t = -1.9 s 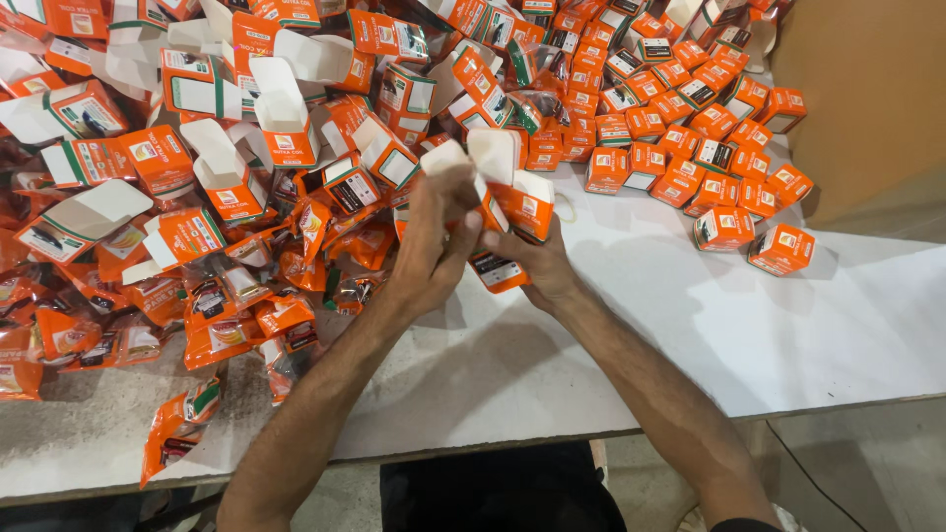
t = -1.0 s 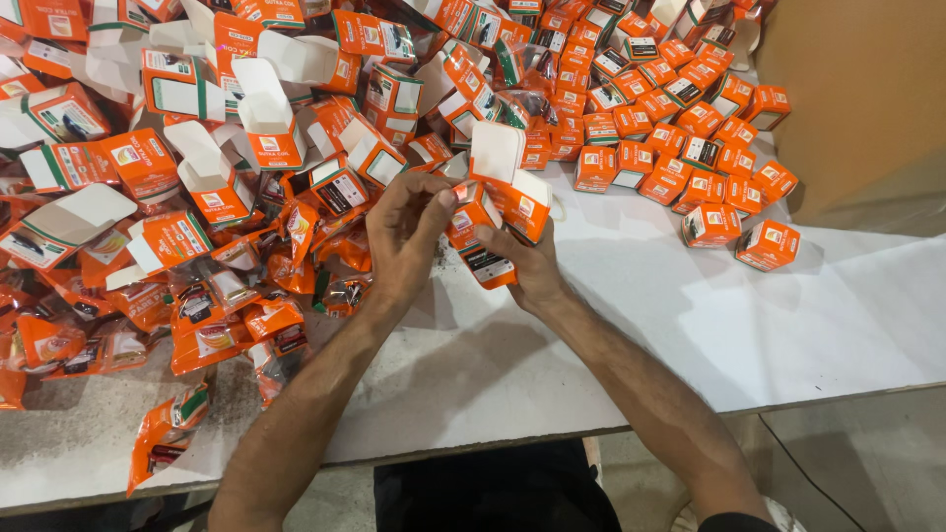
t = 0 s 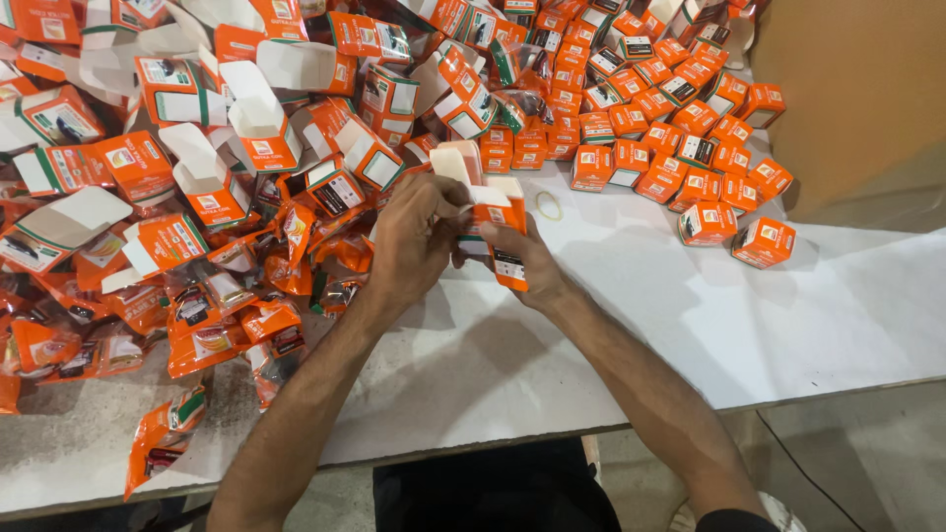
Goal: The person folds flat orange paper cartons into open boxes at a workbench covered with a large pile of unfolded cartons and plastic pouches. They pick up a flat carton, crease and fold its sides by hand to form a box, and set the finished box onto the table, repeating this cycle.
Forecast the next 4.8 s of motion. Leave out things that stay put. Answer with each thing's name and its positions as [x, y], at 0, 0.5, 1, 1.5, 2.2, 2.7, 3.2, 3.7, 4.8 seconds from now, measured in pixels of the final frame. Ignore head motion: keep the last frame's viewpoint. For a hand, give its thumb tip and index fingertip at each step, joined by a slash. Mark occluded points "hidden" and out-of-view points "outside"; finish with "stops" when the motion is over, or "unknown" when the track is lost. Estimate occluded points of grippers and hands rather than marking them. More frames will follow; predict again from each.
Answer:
stack of flat orange cartons: [476, 180] [516, 181] [514, 185] [509, 181] [472, 174] [509, 180] [506, 183] [511, 181] [463, 178]
orange paper carton: [495, 236] [472, 212] [476, 228] [485, 218] hidden hidden hidden hidden hidden
orange paper carton: hidden hidden hidden hidden [496, 231] [474, 211] [477, 222] hidden hidden
orange paper carton: hidden hidden hidden hidden hidden hidden hidden [490, 243] [51, 88]
left hand: [463, 218]/[453, 213] [458, 212]/[445, 181] [445, 195]/[454, 184] [471, 208]/[464, 210] [461, 219]/[457, 210] [461, 212]/[440, 184] [454, 201]/[453, 180] [473, 210]/[467, 206] [463, 215]/[465, 196]
right hand: [487, 227]/[460, 211] [483, 230]/[482, 193] [482, 233]/[483, 188] [468, 224]/[480, 195] [494, 212]/[466, 202] [478, 226]/[477, 210] [478, 227]/[480, 195] [493, 216]/[484, 203] [492, 216]/[463, 216]

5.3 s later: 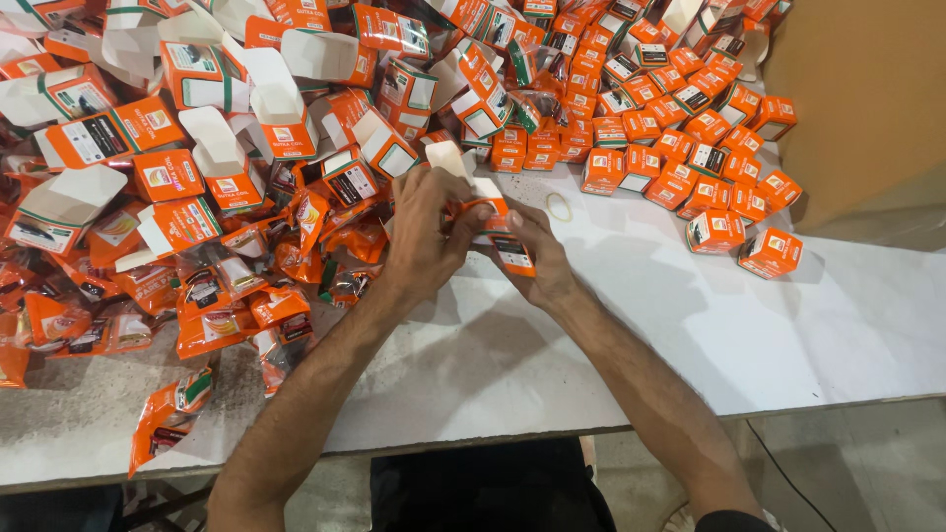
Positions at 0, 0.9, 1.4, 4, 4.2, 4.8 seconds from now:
orange carton box: hidden hidden hidden [435, 186] [464, 226] [493, 270]
left hand: [490, 210]/[465, 202] [460, 209]/[465, 189] [477, 212]/[480, 215] [371, 180]/[378, 114] [369, 196]/[385, 149] [431, 55]/[434, 38]
right hand: [513, 219]/[477, 201] [486, 232]/[495, 174] [501, 217]/[502, 174] [427, 222]/[417, 168] [452, 221]/[470, 192] [502, 308]/[498, 242]

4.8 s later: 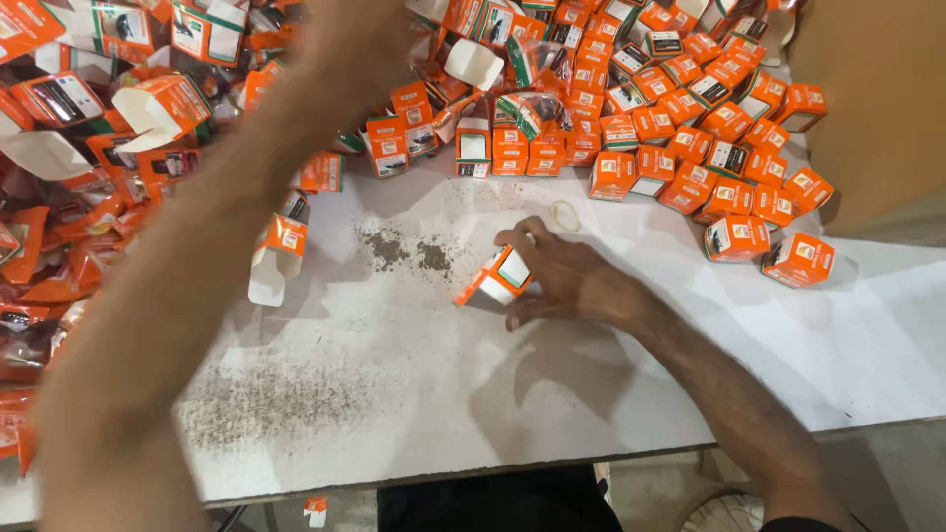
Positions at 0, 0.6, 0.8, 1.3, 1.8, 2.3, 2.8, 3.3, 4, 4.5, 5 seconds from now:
orange carton box: [500, 276] [496, 261] [499, 281] [496, 270] [478, 264] [479, 266] [479, 263] [493, 255] [591, 197] stops
orange carton box: [278, 254] [278, 254] [278, 254] [278, 254] [278, 254] [278, 254] [278, 254] [278, 254] [476, 244] [469, 259] [482, 268]
orange plastic pouch: hidden [473, 155] [492, 259] [498, 265] [485, 260] hidden hidden hidden hidden hidden hidden
orange plastic pouch: hidden hidden hidden hidden hidden hidden hidden hidden hidden [339, 120] [480, 259]
left hand: [426, 55]/[428, 37] [463, 182]/[462, 157] [481, 273]/[478, 248] [497, 265]/[493, 245] [487, 258]/[479, 248] [475, 254]/[473, 255] [475, 278]/[480, 255] [451, 282]/[453, 240] [352, 129]/[312, 86] [335, 138]/[313, 120] [479, 262]/[477, 238]
right hand: [511, 315]/[505, 246] [487, 301]/[494, 255] [482, 303]/[485, 259] [483, 294]/[492, 246] [487, 298]/[502, 240] [500, 295]/[495, 260] [492, 291]/[507, 245] [511, 269]/[517, 238] [475, 274]/[488, 227] [472, 292]/[480, 245] [470, 296]/[482, 245]

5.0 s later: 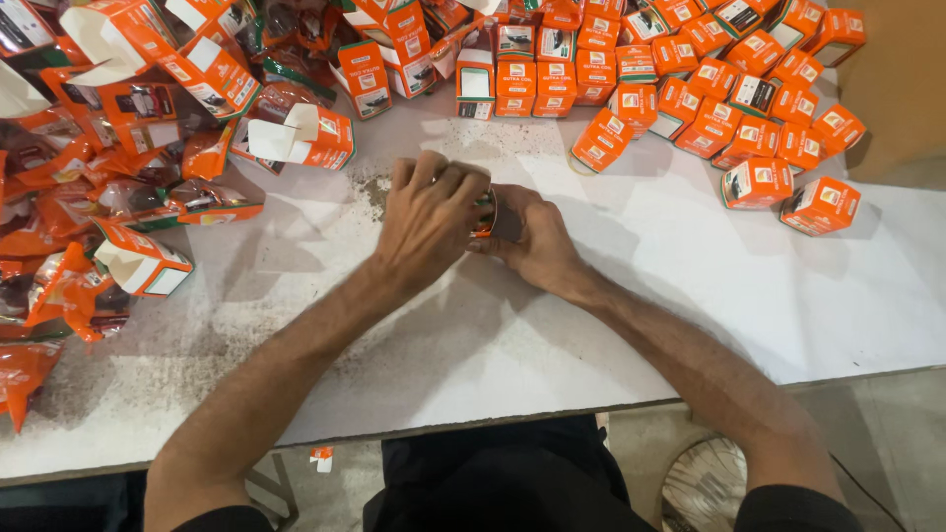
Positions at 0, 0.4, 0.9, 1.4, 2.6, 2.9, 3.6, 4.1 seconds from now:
orange carton box: [485, 217] [479, 209] [468, 207] [471, 208] [481, 214] [534, 135] hidden hidden
orange carton box: [364, 78] [364, 78] [364, 78] [364, 78] [364, 78] [364, 78] [483, 197] [470, 197]
left hand: [480, 213]/[478, 187] [473, 226]/[465, 193] [463, 198]/[448, 177] [465, 201]/[466, 195] [483, 243]/[469, 229] [450, 162]/[439, 136] [289, 161]/[276, 125] [215, 127]/[203, 105]
right hand: [471, 248]/[483, 195] [466, 241]/[478, 187] [481, 243]/[483, 188] [488, 236]/[482, 200] [480, 238]/[493, 186] [515, 172]/[564, 105] [479, 225]/[499, 160] [473, 231]/[483, 170]

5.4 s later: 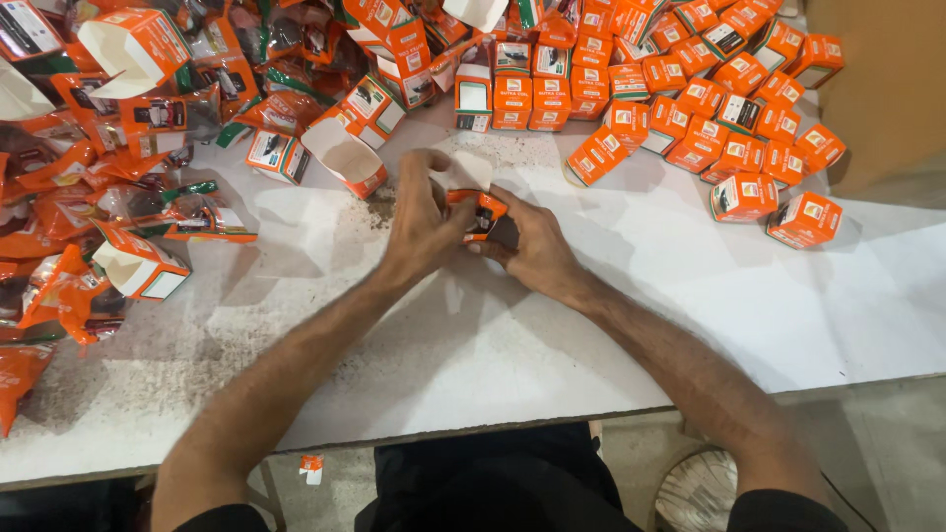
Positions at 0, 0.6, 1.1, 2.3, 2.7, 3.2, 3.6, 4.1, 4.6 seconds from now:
orange carton box: [473, 207] [466, 213] [467, 212] [622, 76] [652, 76] stops
orange carton box: [346, 152] [346, 152] [346, 152] [341, 148] [476, 203] [471, 206] [482, 219] [470, 203] [468, 207]
orange plastic pouch: hidden hidden hidden hidden hidden [336, 101] [476, 216] [469, 203] [467, 210]
left hand: [465, 200]/[452, 165] [456, 205]/[471, 191] [459, 202]/[464, 181] [395, 192]/[387, 173] [324, 103]/[306, 87] [361, 137]/[340, 108] [463, 227]/[469, 190] [472, 202]/[457, 180] [450, 195]/[466, 193]
right hand: [469, 251]/[475, 188] [478, 246]/[479, 198] [476, 243]/[480, 205] [490, 204]/[533, 126] [470, 235]/[485, 177] [477, 245]/[484, 192] [476, 242]/[481, 199] [470, 248]/[487, 183] [474, 244]/[476, 199]

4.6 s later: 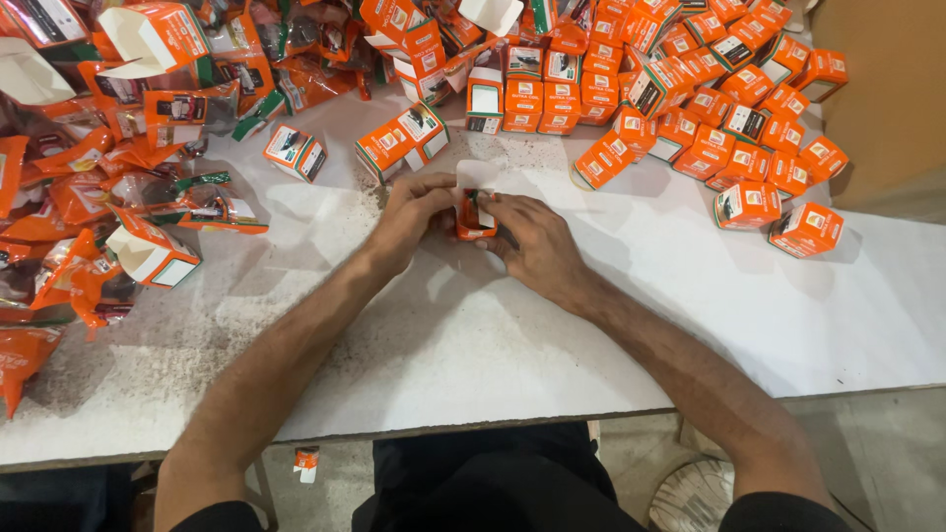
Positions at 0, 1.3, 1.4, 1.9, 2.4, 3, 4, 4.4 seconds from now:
orange carton box: [475, 207] [586, 103] [614, 78] [616, 63] stops
orange carton box: [401, 140] [403, 129] [406, 131] [482, 186] [478, 208] [491, 223] [471, 213] [477, 216]
orange plastic pouch: hidden hidden hidden hidden [329, 38] [487, 210] [470, 207] hidden
left hand: [457, 195]/[472, 194] [422, 177]/[401, 126] [422, 168]/[398, 117] [270, 68]/[226, 8] [361, 58]/outside [474, 232]/[485, 200] [456, 197]/[466, 196] [470, 220]/[482, 189]
right hand: [478, 245]/[482, 201] [527, 168]/[552, 109] [517, 178]/[525, 123] [474, 226]/[493, 177] [485, 243]/[491, 191] [480, 252]/[485, 211] [481, 243]/[484, 209] [478, 240]/[493, 204]

